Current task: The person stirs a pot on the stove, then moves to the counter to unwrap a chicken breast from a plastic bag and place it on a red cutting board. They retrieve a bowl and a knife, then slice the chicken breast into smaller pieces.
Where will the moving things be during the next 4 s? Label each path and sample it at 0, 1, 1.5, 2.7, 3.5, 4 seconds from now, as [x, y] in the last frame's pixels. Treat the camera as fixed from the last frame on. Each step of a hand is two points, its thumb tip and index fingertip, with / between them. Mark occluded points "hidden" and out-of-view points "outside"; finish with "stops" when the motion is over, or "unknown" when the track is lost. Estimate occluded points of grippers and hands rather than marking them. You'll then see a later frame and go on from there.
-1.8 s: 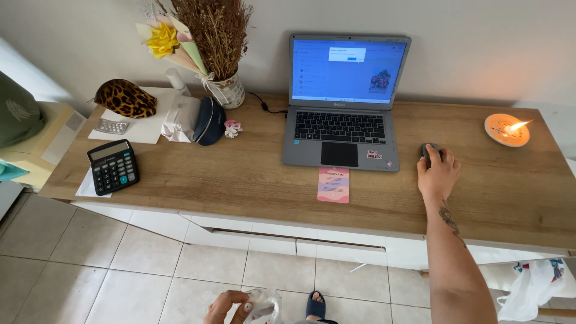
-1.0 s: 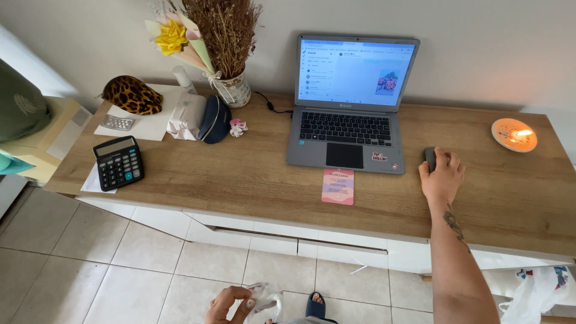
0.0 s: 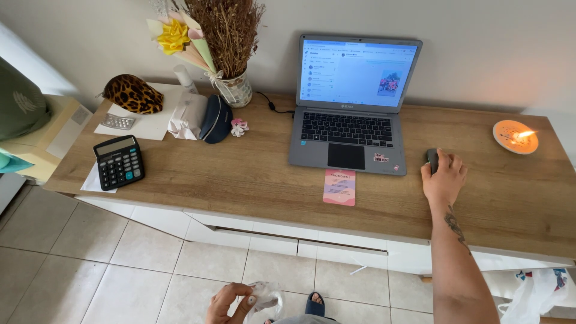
small clear plastic bag: [265, 302] [265, 301] [264, 302] outside outside outside
left hand: [253, 298]/[252, 295] [253, 299]/[253, 296] [253, 301]/[254, 300] [267, 316]/[269, 313] outside outside
right hand: [430, 166]/[440, 151] [429, 165]/[440, 153] [425, 165]/[443, 149] outside [203, 313]/[201, 310] outside

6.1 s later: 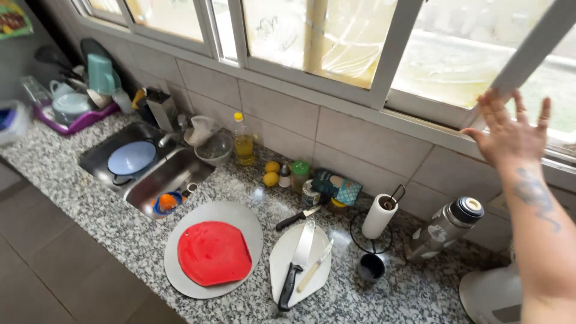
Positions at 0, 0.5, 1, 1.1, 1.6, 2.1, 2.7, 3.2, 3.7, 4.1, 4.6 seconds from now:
small clear plastic bag: hidden outside [178, 281] [192, 259] [197, 228] [206, 236] [217, 237] [217, 239] [214, 239] [213, 235] [211, 229]

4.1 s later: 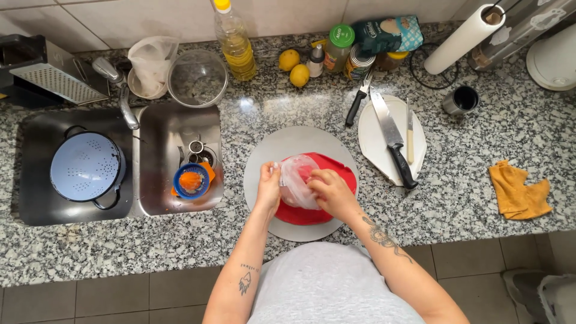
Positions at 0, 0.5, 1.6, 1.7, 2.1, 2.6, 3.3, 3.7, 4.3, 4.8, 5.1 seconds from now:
small clear plastic bag: [299, 182] [297, 178] [260, 166] [262, 166] [271, 153] [276, 133] stops
lumpy raw chicken piece: hidden [294, 191] [302, 186] [302, 186] [302, 186] [302, 186] [305, 175] [306, 176] [307, 184] [290, 182] [287, 189]
smooth raw chicken piece: hidden hidden [266, 174] [274, 172] [323, 184] [320, 181] [325, 185] [323, 185] [359, 178] [353, 180] [324, 182]
left hand: [277, 166]/[279, 164] [279, 179]/[278, 176] [233, 166]/[240, 167] [228, 163]/[236, 165] [244, 138]/[251, 139] [252, 117]/[235, 107] [310, 191]/[312, 184] [307, 190]/[310, 183] [323, 193]/[326, 190] [286, 203]/[290, 194] [281, 210]/[281, 202]
right hand: [317, 196]/[310, 188] [315, 191]/[313, 178] [285, 178]/[282, 169] [287, 179]/[284, 168] [332, 187]/[332, 186] [331, 183]/[332, 175] [333, 196]/[331, 182] [336, 195]/[332, 187] [365, 182]/[364, 174] [352, 185]/[354, 178] [326, 180]/[326, 173]

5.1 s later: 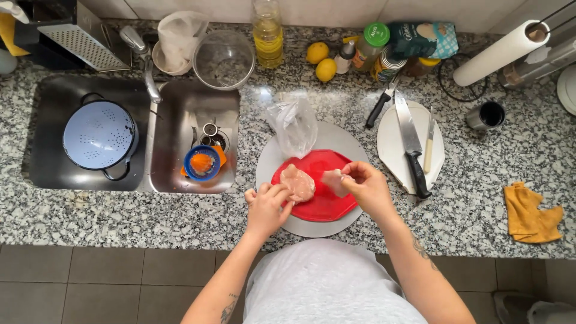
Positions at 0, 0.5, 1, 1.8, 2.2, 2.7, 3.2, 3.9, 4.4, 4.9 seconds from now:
orange cloth: [531, 214] [531, 214] [531, 214] [511, 218] [519, 226] [518, 192] hidden hidden hidden hidden
left hand: [291, 203]/[293, 196] [282, 188]/[285, 181] [336, 199]/[341, 185] [546, 227]/[542, 229] [562, 239]/[543, 231] [403, 270]/[388, 259] outside [3, 270]/[14, 266] outside outside
right hand: [342, 179]/[343, 172] [365, 189]/[369, 174] [385, 222]/[391, 202] [541, 233]/[551, 236] [544, 241]/[548, 233] [524, 209]/[543, 192] outside outside outside outside

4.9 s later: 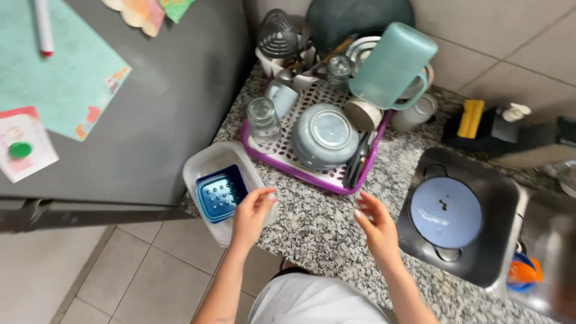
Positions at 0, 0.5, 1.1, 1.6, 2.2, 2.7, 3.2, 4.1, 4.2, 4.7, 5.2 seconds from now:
gray-blue bowl: [325, 135] [329, 137] [332, 150] [379, 248] outside outside outside outside stops
left hand: [274, 197]/[278, 190] [330, 107]/[320, 100] [299, 115]/[308, 110] [379, 204]/[389, 184] outside outside outside outside outside outside outside
right hand: [356, 211]/[361, 192] [340, 157]/[363, 144] [394, 158]/[375, 149] [419, 277]/[430, 253] outside outside outside outside outside outside outside

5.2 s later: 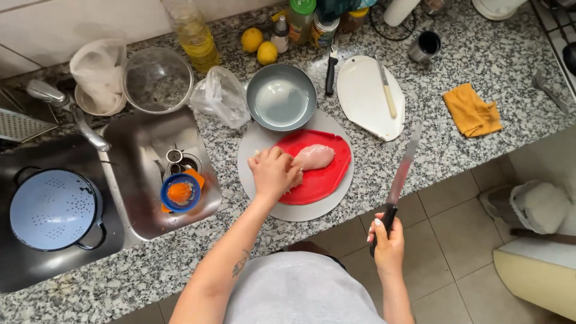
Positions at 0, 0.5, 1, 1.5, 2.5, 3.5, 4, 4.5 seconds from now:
lumpy raw chicken piece: [290, 176] [277, 171] stops
large black-handled chef's knife: [399, 184] [394, 179] [383, 166] [392, 180] [398, 182] [359, 178] [357, 175] [337, 187]
chrome faucet handle: [46, 92] [46, 92] [54, 95] [58, 95] [46, 94] [62, 95] stops
left hand: [296, 166]/[290, 165] [209, 171]/[208, 173] [59, 121]/[20, 96] [70, 99]/[22, 63] [56, 133]/[42, 88] [307, 171]/[301, 158] [308, 170]/[302, 164] [324, 169]/[327, 165]
right hand: [379, 222]/[377, 218] [380, 217]/[379, 215] [365, 204]/[363, 202] [371, 208]/[368, 206] [382, 210]/[380, 209] [352, 215]/[354, 213] [356, 212]/[358, 210] [351, 221]/[354, 211]

